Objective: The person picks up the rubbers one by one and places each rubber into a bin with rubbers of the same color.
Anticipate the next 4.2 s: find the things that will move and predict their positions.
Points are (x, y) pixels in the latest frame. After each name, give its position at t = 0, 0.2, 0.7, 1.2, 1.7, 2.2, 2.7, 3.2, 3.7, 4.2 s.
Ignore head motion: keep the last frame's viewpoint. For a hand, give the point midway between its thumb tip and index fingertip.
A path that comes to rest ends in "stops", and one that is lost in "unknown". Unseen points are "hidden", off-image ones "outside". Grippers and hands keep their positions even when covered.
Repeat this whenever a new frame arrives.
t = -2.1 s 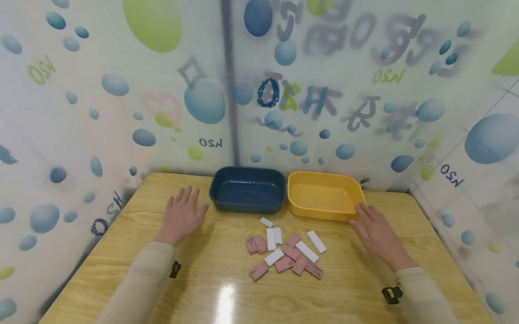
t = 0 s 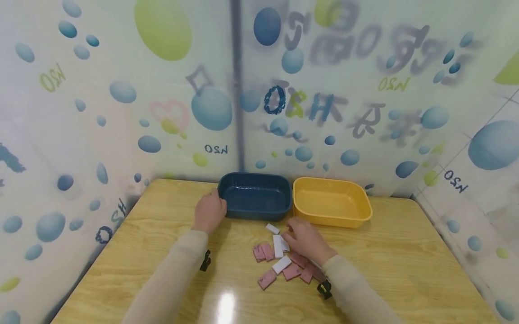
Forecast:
small white eraser: (272, 229) (272, 229) (273, 229) (273, 229) (272, 228) (274, 228) (279, 226) (279, 223) (280, 214) (282, 207)
right hand: (281, 233) (278, 232) (275, 231) (272, 233) (272, 231) (275, 231) (280, 231) (280, 229) (281, 220) (282, 212)

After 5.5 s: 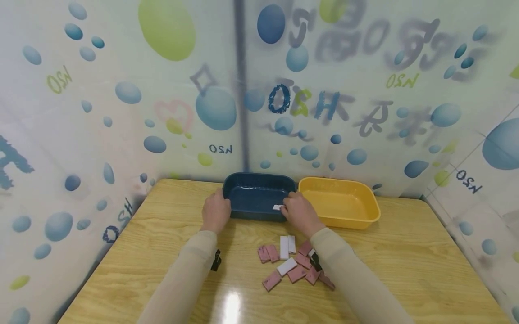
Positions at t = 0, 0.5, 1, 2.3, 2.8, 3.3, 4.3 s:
white rectangular eraser: (292, 244) (292, 244) (292, 244) (291, 243) (292, 242) (293, 238) (290, 231)
right hand: (279, 208) (283, 210) (287, 222) (287, 252) (289, 249) (292, 247) (291, 236)

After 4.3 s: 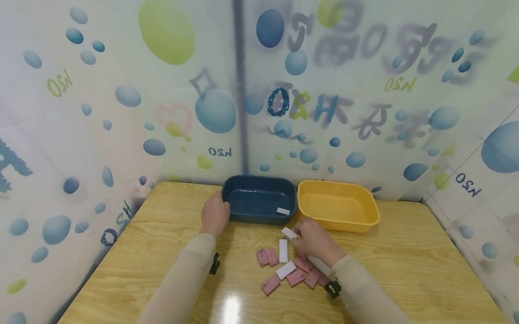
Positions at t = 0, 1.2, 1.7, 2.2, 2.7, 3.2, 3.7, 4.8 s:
white rectangular eraser: (289, 234) (284, 211) (284, 206) (281, 204) (280, 203) (284, 206) stops
right hand: (290, 239) (286, 217) (285, 211) (282, 207) (282, 204) (284, 202) (287, 203) (286, 220)

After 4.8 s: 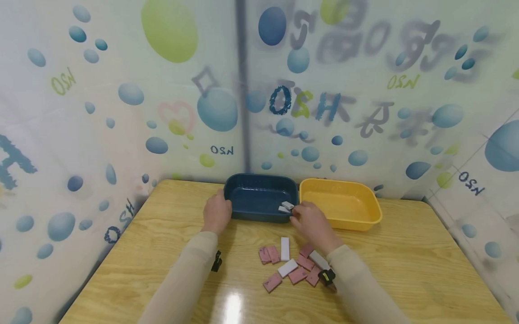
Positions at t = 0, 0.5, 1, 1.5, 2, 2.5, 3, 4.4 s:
left hand: (220, 197) (220, 197) (220, 198) (220, 201) (220, 206) (219, 209) (220, 208) (222, 204)
right hand: (287, 218) (289, 232) (288, 240) (286, 244) (283, 247) (284, 250) (286, 249) (285, 258)

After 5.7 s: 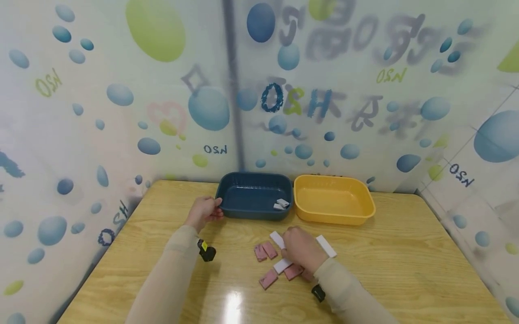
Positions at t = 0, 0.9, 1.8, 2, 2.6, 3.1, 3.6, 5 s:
white rectangular eraser: (278, 240) (276, 221) (275, 208) (275, 205) (276, 205) (271, 204) (267, 206) (268, 207)
right hand: (282, 249) (280, 227) (278, 212) (278, 210) (277, 208) (270, 204) (265, 207) (278, 216)

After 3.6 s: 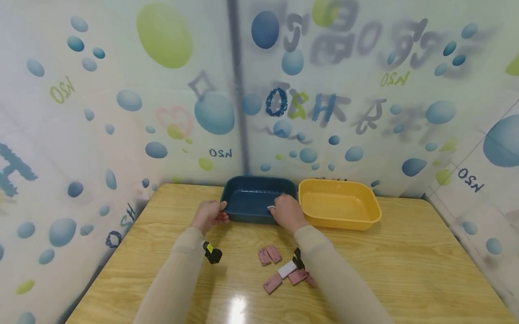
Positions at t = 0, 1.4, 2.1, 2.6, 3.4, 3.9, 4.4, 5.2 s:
right hand: (270, 210) (283, 220) (285, 234) (288, 247) (290, 266) (289, 264) (289, 263) (287, 257)

